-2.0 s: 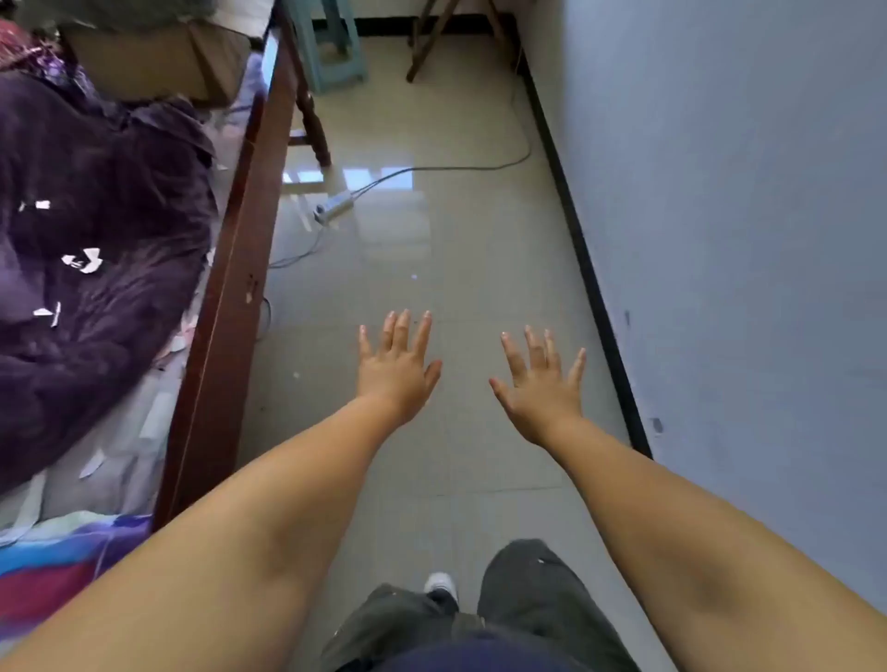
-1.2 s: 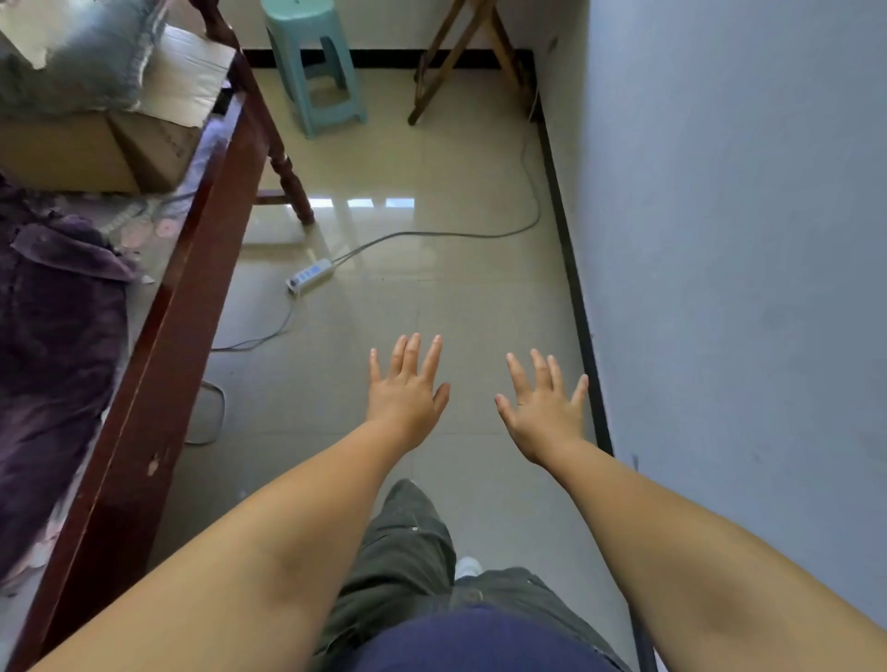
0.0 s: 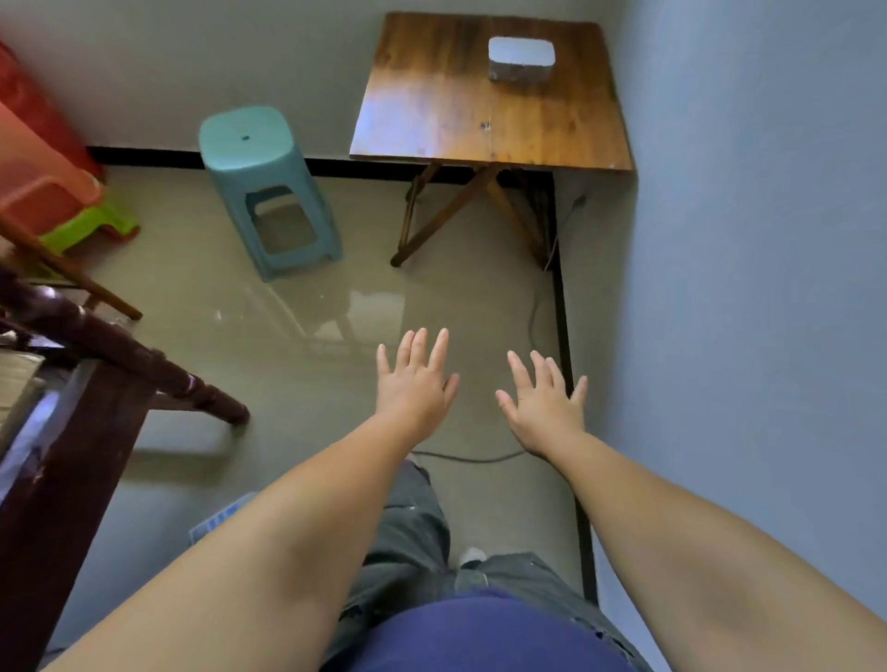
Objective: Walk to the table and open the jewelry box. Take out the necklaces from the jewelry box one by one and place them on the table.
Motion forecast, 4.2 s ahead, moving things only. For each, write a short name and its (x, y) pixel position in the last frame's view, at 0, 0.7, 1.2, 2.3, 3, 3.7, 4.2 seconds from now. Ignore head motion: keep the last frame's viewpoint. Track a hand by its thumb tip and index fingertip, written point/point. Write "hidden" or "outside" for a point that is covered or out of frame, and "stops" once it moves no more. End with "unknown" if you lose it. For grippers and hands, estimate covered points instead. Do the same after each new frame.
clear jewelry box with white lid: (521, 60) (521, 60) (521, 60) (521, 61) (523, 53) (523, 48) (519, 35)
silver necklace with pale heart pendant: hidden hidden hidden (497, 55) (498, 37) (500, 17) outside
left hand: (453, 367)/(440, 323) (468, 116)/(463, 91) (494, 42)/(483, 52) (486, 67)/(482, 62) (492, 68)/(487, 66) (494, 60)/(479, 51) (472, 1)/(468, 9)
right hand: (502, 387)/(515, 350) (508, 126)/(521, 113) (518, 74)/(518, 51) (540, 16)/(539, 12) (493, 67)/(494, 67) (503, 15)/(503, 17) outside

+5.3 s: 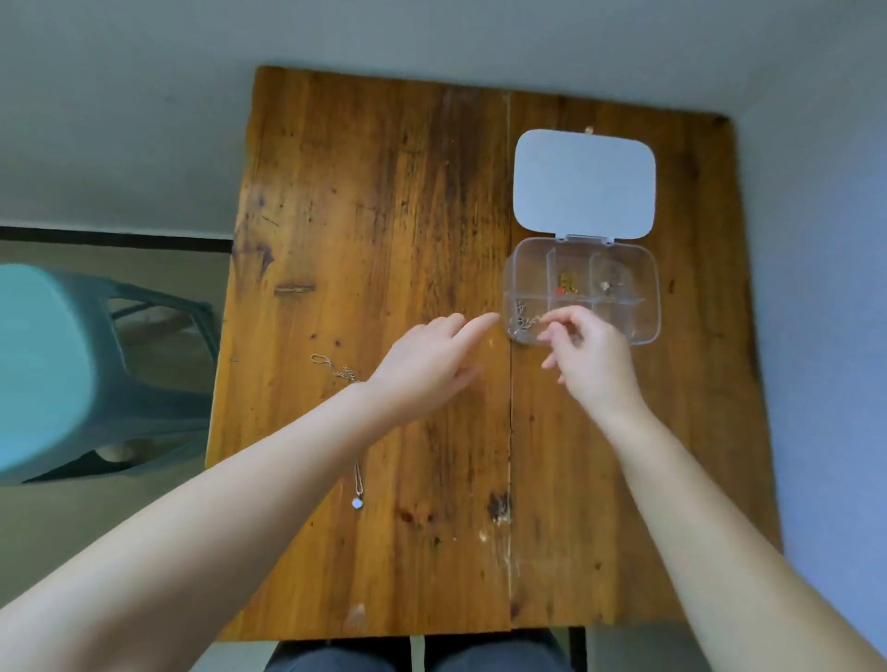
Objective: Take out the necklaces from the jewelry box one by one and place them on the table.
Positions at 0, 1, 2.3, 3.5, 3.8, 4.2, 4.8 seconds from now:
thin necklace with star pendant: (610, 281) (610, 281) (610, 281) (546, 385) (459, 448) (474, 452) (474, 452)
left hand: (480, 362)/(494, 310) (520, 332)/(518, 313) (504, 347)/(515, 302) (512, 334)/(473, 365) (456, 364)/(441, 390) (467, 349)/(476, 332) (511, 333)/(515, 314)
right hand: (554, 322)/(537, 322) (573, 278)/(560, 276) (595, 343)/(582, 350) (572, 442)/(578, 432) (460, 518)/(459, 515) (497, 446)/(493, 435) (535, 326)/(513, 327)

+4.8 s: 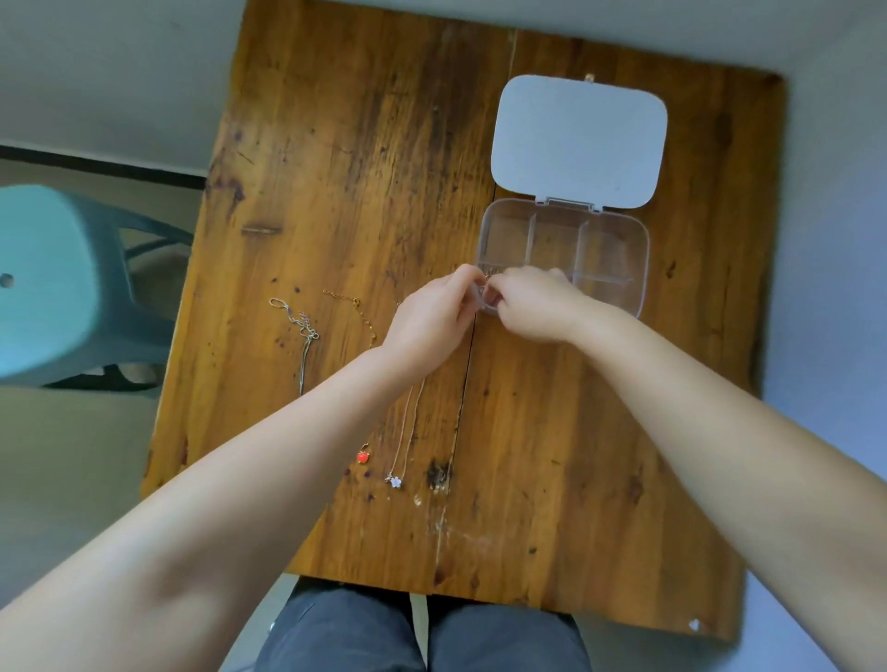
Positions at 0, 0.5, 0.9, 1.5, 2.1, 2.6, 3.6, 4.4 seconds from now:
silver necklace with round white pendant: (489, 278) (494, 290) (531, 248) (488, 389) (485, 396) (514, 428) (487, 419) (487, 419)
fine silver necklace with small crystal pendant: (544, 305) (544, 305) (544, 305) (544, 305) (544, 305) (544, 305) hidden (638, 332)
left hand: (471, 299)/(479, 280) (473, 300)/(495, 265) (498, 266)/(503, 294) (471, 331)/(486, 348) (429, 315)/(459, 315) (501, 364)/(466, 393) (491, 302)/(484, 300) (619, 329)/(614, 350)
right hand: (503, 296)/(484, 295) (499, 292)/(493, 295) (606, 222)/(607, 230) (504, 402)/(500, 371) (518, 444)/(494, 473) (545, 491)/(523, 494) (546, 310)/(526, 306) (658, 291)/(640, 284)

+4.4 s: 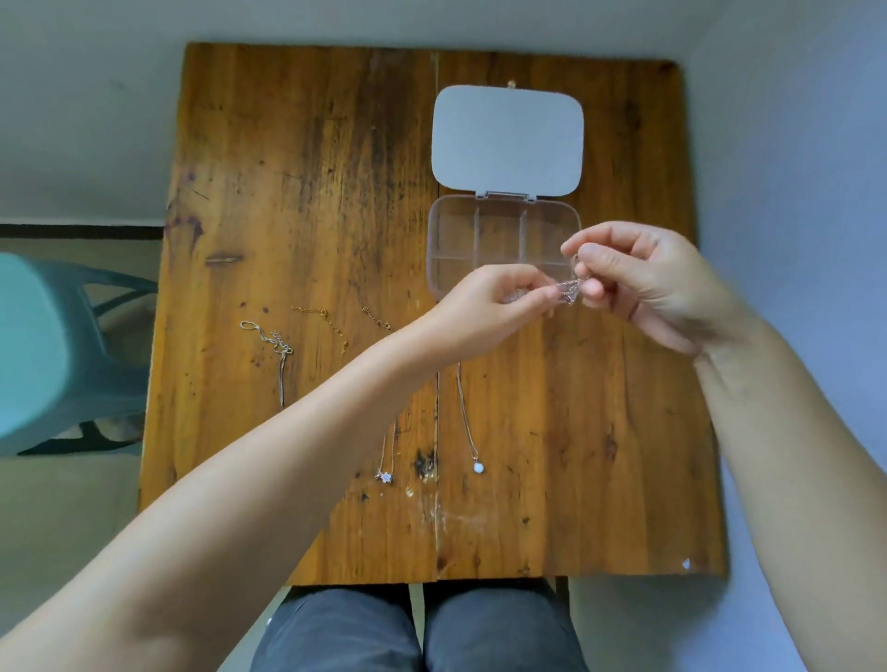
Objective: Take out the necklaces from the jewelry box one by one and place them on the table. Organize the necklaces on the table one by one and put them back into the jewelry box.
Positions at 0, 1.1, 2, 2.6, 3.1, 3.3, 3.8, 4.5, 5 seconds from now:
silver necklace with pale heart pendant: (281, 371) (281, 371) (281, 371) (272, 377) (268, 363) (357, 278) (444, 245) stops
gold necklace with red pendant: (340, 334) (340, 334) (340, 334) (340, 334) (340, 334) (340, 334) (340, 334) (340, 334) (344, 363)
fine silver necklace with small crystal pendant: (570, 288) (561, 396) (534, 403) stops
left hand: (556, 290)/(556, 311) (535, 313)/(524, 337) (291, 469)/(272, 453) (295, 450)/(289, 448) (223, 369)/(217, 376) (295, 301)/(291, 307) (430, 248)/(425, 238) (353, 461)/(340, 447) (329, 424)/(325, 423)
right hand: (579, 250)/(563, 246) (587, 468)/(578, 461) (314, 417)/(305, 416) (304, 432)/(292, 424) (312, 362)/(313, 382) (450, 247)/(452, 268) (462, 227)/(443, 230) (357, 429)/(337, 419) (351, 427)/(334, 418)

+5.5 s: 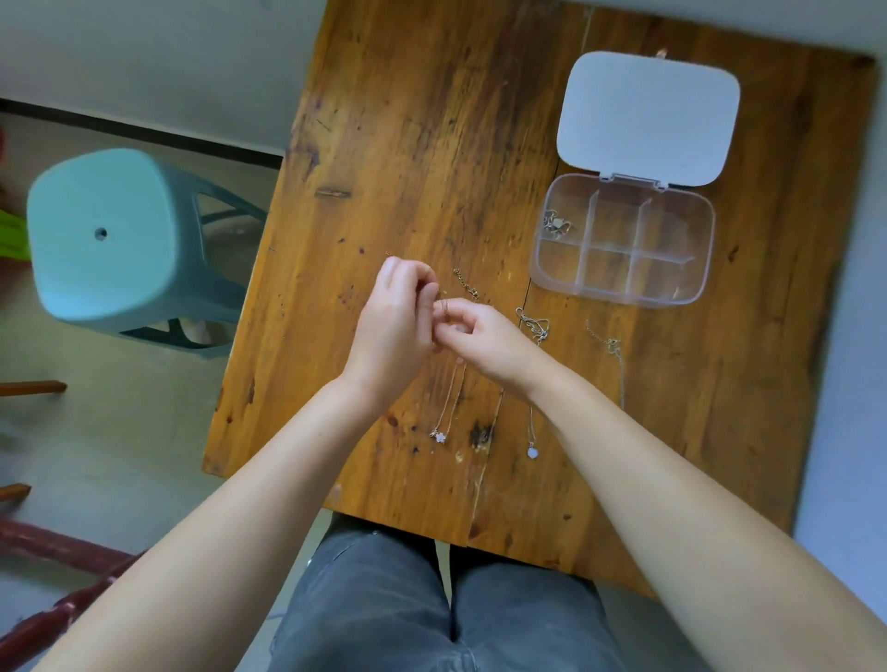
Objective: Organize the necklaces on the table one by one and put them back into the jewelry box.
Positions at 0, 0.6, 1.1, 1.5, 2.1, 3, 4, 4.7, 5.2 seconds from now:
gold necklace with red pendant: (442, 305) (627, 216) (603, 228) stops
thin necklace with star pendant: (453, 385) (453, 385) (453, 385) (453, 385) (453, 385) (453, 385) (453, 385) (466, 366) (736, 440)
silver necklace with round white pendant: (532, 333) (532, 333) (532, 333) (532, 386) (560, 250) (551, 267) stops
fine silver necklace with small crystal pendant: (619, 371) (619, 371) (619, 371) (619, 371) (619, 371) (616, 414) (598, 283) stops
left hand: (423, 286)/(426, 289) (602, 198)/(601, 197) (504, 331)/(524, 293) (523, 335)/(528, 326) (547, 231)/(551, 235) (612, 342)/(608, 340) (465, 265)/(484, 256) (486, 308)/(481, 308) (756, 359)/(759, 368)
right hand: (430, 328)/(417, 328) (637, 189)/(622, 194) (534, 432)/(535, 413) (532, 439)/(533, 438) (594, 245)/(590, 243) (619, 473)/(615, 472) (540, 369)/(531, 368) (467, 427)/(469, 422) (696, 494)/(695, 490)

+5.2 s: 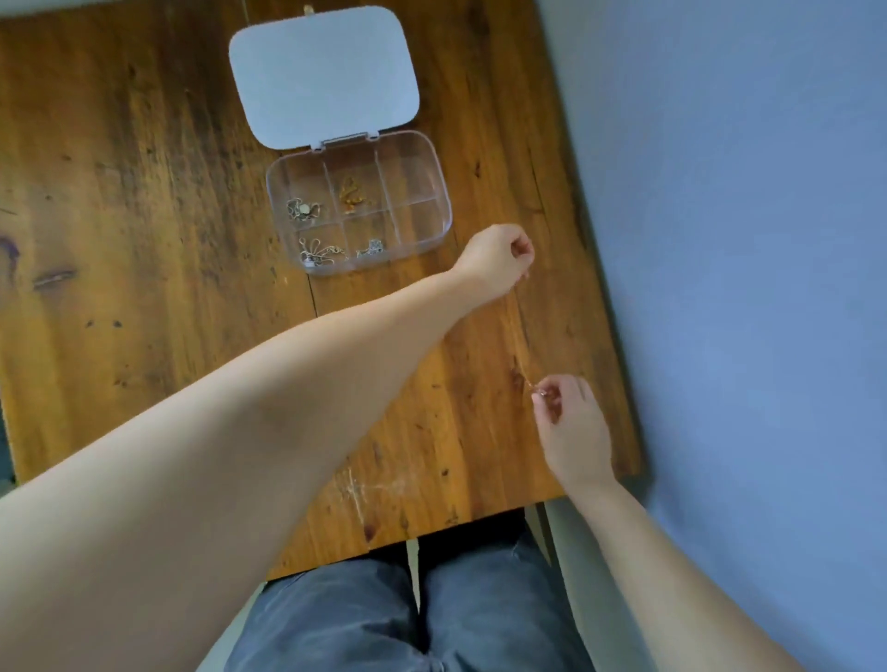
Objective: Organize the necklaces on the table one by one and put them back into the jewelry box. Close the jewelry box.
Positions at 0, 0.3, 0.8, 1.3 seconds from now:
clear jewelry box with white lid: (351, 159) (351, 159) (351, 159) (367, 199)
thin necklace with star pendant: (521, 337) (526, 327) (516, 319) (516, 319)
left hand: (525, 254)/(531, 262) (525, 250)/(530, 249) (223, 116)/(193, 118) (258, 187)/(283, 154)
right hand: (540, 394)/(538, 390) (534, 386)/(540, 375) (417, 82)/(426, 77) (440, 155)/(420, 133)

